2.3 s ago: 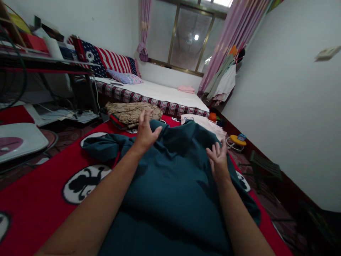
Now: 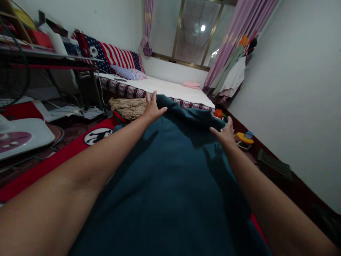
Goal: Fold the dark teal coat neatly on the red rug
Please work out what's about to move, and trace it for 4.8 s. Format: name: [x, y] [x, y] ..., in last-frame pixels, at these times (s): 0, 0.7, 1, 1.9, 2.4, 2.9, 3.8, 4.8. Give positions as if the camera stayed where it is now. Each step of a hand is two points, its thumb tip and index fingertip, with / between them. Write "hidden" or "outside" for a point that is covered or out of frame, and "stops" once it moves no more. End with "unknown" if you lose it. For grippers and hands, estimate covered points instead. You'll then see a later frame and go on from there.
dark teal coat: [170, 178] [171, 190] [170, 194] [175, 194] [177, 183] [178, 176] [169, 175] [169, 179]
left hand: [168, 107]/[160, 90] [130, 180]/[134, 157] [131, 183]/[139, 164] [135, 182]/[141, 170] [177, 157]/[175, 147] [178, 157]/[176, 147] [149, 137]/[149, 126] [158, 138]/[158, 121]
right hand: [210, 127]/[227, 114] [231, 200]/[237, 183] [225, 204]/[232, 179] unknown

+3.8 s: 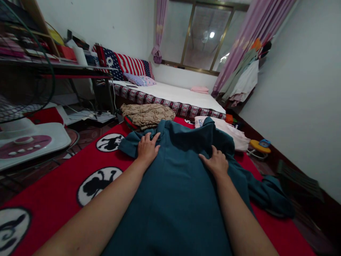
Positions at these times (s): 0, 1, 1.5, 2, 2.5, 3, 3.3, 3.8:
dark teal coat: [178, 186] [179, 192] [178, 189] [180, 193] [176, 191] [180, 191] [184, 193] [182, 191]
left hand: [158, 145]/[159, 133] [168, 146]/[168, 129] [168, 131]/[168, 121] [183, 165]/[179, 151] [169, 144]/[159, 125] [179, 136]/[175, 118] [183, 158]/[179, 146] [188, 161]/[180, 145]
right hand: [202, 153]/[213, 146] [197, 154]/[203, 145] [202, 143]/[211, 132] [203, 145]/[204, 141] [202, 157]/[209, 152] [210, 143]/[226, 133] [210, 147]/[216, 137] [196, 148]/[205, 134]

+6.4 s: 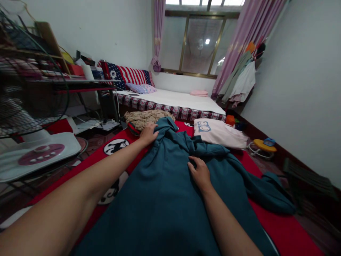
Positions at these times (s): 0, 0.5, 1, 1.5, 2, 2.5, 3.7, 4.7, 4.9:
dark teal coat: [175, 186] [178, 186] [178, 198] [175, 203] [201, 207] [199, 196] [197, 182] [198, 210] [198, 207]
left hand: [158, 132]/[158, 126] [162, 130]/[161, 127] [175, 156]/[185, 141] [130, 201]/[132, 189] outside/[191, 227] [187, 148]/[191, 141] [188, 171]/[184, 151] [189, 173]/[185, 158] [189, 172]/[185, 158]
right hand: [190, 162]/[188, 157] [190, 161]/[188, 157] [195, 158]/[193, 157] [185, 168]/[184, 150] [219, 151]/[222, 148] [232, 161]/[235, 161] [193, 130]/[192, 129] outside outside

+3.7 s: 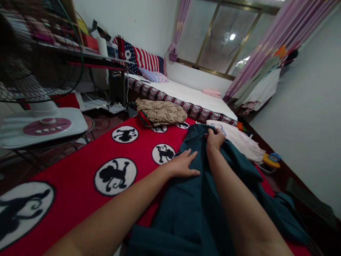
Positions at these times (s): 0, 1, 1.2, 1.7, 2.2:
dark teal coat: [205, 188] [213, 224] [211, 219] [214, 207] [213, 209]
left hand: [200, 176]/[197, 152] [199, 177]/[196, 160] [200, 177]/[196, 160] [202, 185]/[197, 167] [203, 180]/[198, 170]
right hand: [209, 131]/[208, 130] outside outside [226, 179]/[224, 169] [282, 150]/[286, 151]

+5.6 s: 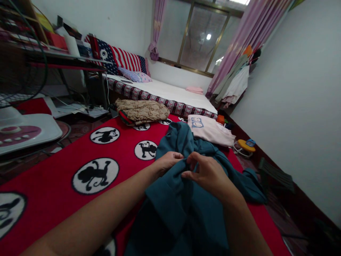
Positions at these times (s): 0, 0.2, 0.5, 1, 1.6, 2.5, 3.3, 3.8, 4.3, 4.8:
dark teal coat: [189, 192] [189, 192] [189, 192] [192, 201] [185, 161] [192, 182] [200, 167] [188, 193] [195, 181] [196, 174]
left hand: [190, 163]/[184, 162] [192, 161]/[182, 161] [195, 162]/[189, 163] [217, 200]/[210, 193] [209, 228]/[224, 221] outside [224, 184]/[229, 185] [161, 136]/[165, 140] [174, 150]/[169, 150] [176, 161]/[185, 153]
right hand: [184, 172]/[187, 165] [189, 163]/[190, 150] [198, 164]/[198, 169] [204, 157]/[205, 161] [194, 157]/[197, 161] [200, 156]/[201, 157] unknown

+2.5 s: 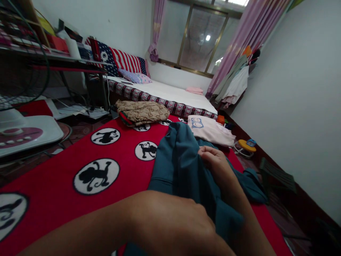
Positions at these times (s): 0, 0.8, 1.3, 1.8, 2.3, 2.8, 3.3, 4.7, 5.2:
dark teal coat: [192, 181] [199, 166] [188, 193] [196, 181] [196, 174] [191, 193] [191, 197] [193, 205] [188, 201]
left hand: outside [223, 183]/[228, 184] [161, 137]/[165, 140] [174, 150]/[169, 150] [176, 161]/[185, 153] [181, 149]/[181, 150] [203, 161]/[199, 147] [162, 167]/[162, 170] [165, 173]/[166, 176]

